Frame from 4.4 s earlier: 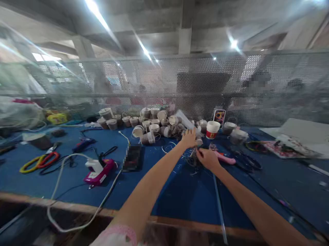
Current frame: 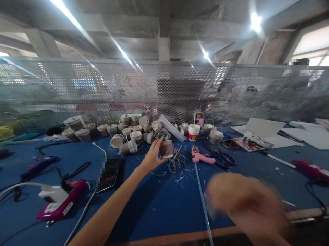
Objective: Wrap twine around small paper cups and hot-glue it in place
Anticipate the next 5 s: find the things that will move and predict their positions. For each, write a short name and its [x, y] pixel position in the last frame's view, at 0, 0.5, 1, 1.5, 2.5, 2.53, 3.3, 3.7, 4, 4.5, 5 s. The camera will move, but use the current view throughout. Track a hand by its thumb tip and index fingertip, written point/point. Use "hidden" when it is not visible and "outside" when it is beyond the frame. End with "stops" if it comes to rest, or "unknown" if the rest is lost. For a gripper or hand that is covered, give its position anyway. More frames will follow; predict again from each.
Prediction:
twine-wrapped paper cup: [166, 148] [174, 157] [175, 156] [171, 155] [164, 152] [164, 152] [166, 154] [167, 155] [169, 156] stops
left hand: [167, 156]/[164, 139] [176, 170]/[164, 142] [172, 162]/[170, 144] [170, 158]/[168, 146] [157, 151]/[158, 144] [157, 151]/[157, 144] [159, 149]/[161, 142] [160, 151]/[163, 143] [160, 151]/[162, 144] [157, 148]/[163, 144] [160, 149]/[164, 146]
right hand: [206, 174]/[196, 173] [175, 156]/[173, 152] [177, 154]/[173, 154] [174, 154]/[174, 158] [183, 149]/[182, 156] [183, 148]/[182, 155] [171, 154]/[169, 146] [175, 153]/[170, 148] [177, 152]/[173, 152] [180, 150]/[178, 149] [203, 165]/[202, 152]

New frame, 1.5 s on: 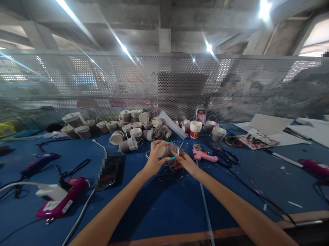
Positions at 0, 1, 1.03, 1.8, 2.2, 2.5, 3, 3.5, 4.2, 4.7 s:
twine-wrapped paper cup: [172, 153] [165, 150] [164, 150] [167, 152] [168, 153] [169, 154] [167, 155] [168, 156] [167, 152] [163, 150]
pink hot glue gun: [202, 154] [202, 154] [202, 154] [202, 154] [202, 154] [202, 154] [202, 154] [198, 154] [203, 141] [197, 146]
length of jute twine: [176, 171] [176, 171] [176, 171] [176, 171] [171, 167] [172, 167] [176, 161] [174, 164] stops
left hand: [171, 157]/[168, 144] [158, 149]/[158, 142] [157, 149]/[158, 142] [159, 147]/[161, 140] [160, 149]/[164, 141] [160, 149]/[163, 142] [157, 146]/[163, 142] [160, 147]/[164, 143] [166, 151]/[162, 142] [162, 148]/[160, 142]
right hand: [175, 153]/[175, 156] [184, 147]/[183, 154] [184, 146]/[183, 153] [172, 153]/[170, 144] [176, 151]/[171, 146] [178, 150]/[174, 150] [181, 147]/[179, 147] [204, 163]/[204, 150] [202, 144]/[200, 149] [193, 149]/[192, 152]

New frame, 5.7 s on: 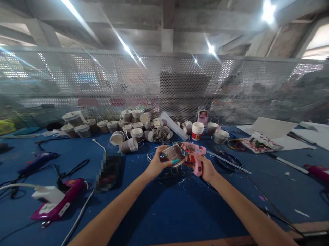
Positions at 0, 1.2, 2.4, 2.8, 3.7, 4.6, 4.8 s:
twine-wrapped paper cup: [174, 154] [209, 72] [167, 153] stops
pink hot glue gun: [195, 152] [216, 147] [199, 149] [197, 151] [194, 154] [190, 157] [189, 157]
length of jute twine: [176, 169] [207, 177] [183, 178] stops
left hand: [174, 162]/[168, 148] [209, 85]/[196, 69] [171, 167]/[163, 143] [170, 161]/[159, 144] stops
right hand: [194, 155]/[189, 156] [214, 141]/[208, 140] [198, 151]/[195, 155] [196, 153]/[191, 152] [188, 160]/[190, 167] [184, 163]/[180, 158] [185, 163]/[180, 158]

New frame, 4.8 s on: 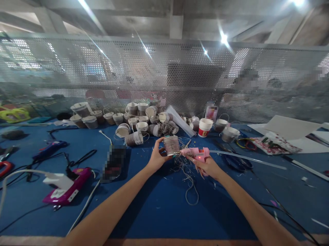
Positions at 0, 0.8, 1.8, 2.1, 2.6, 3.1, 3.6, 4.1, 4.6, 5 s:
pink hot glue gun: [198, 154] [198, 154] [200, 153] [201, 153] [200, 153] [200, 153] [200, 152] [202, 152] [207, 149] [210, 154]
right hand: [191, 160]/[186, 155] [191, 160]/[186, 154] [192, 158]/[187, 153] [193, 157]/[188, 153] [192, 158]/[189, 155] [192, 158]/[189, 157] [192, 158]/[191, 158] [195, 156]/[190, 155] [212, 156]/[213, 148] [193, 153]/[189, 151]

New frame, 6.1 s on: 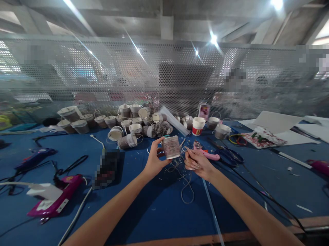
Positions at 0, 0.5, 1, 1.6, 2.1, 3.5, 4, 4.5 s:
twine-wrapped paper cup: [172, 148] [173, 148] [172, 147] [172, 148] [172, 149] [173, 151] [171, 149] [159, 142]
left hand: [171, 159]/[165, 139] [173, 160]/[166, 140] [174, 161]/[165, 142] [174, 161]/[164, 143] [175, 163]/[165, 142] [173, 162]/[168, 142] [172, 161]/[166, 141] [164, 151]/[151, 137]
right hand: [188, 150]/[189, 157] [187, 151]/[188, 160] [185, 152]/[187, 161] [185, 153]/[186, 161] [184, 153]/[184, 162] [185, 152]/[186, 161] [186, 152]/[186, 161] [197, 153]/[198, 145]

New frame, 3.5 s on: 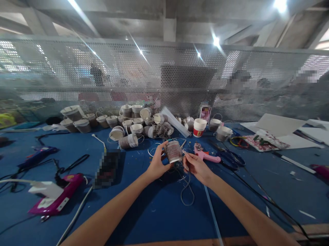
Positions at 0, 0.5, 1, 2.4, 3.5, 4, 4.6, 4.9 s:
twine-wrapped paper cup: [174, 152] [172, 150] [160, 143] [166, 146] [170, 148] [166, 146] stops
pink hot glue gun: [203, 154] [203, 154] [201, 151] [197, 153] [194, 154] [199, 150] [194, 154] [193, 155]
length of jute twine: [186, 180] [186, 180] [180, 175] stops
left hand: [174, 163]/[168, 143] [173, 162]/[166, 142] [165, 152]/[152, 138] [170, 157]/[160, 139] [171, 159]/[162, 142] [169, 156]/[159, 140] [166, 155]/[159, 138] [166, 156]/[160, 138]
right hand: [186, 154]/[186, 163] [187, 153]/[186, 162] [198, 154]/[199, 146] [196, 154]/[192, 162] [192, 156]/[190, 163] [198, 150]/[191, 161] [194, 157]/[191, 164] [193, 157]/[190, 164]

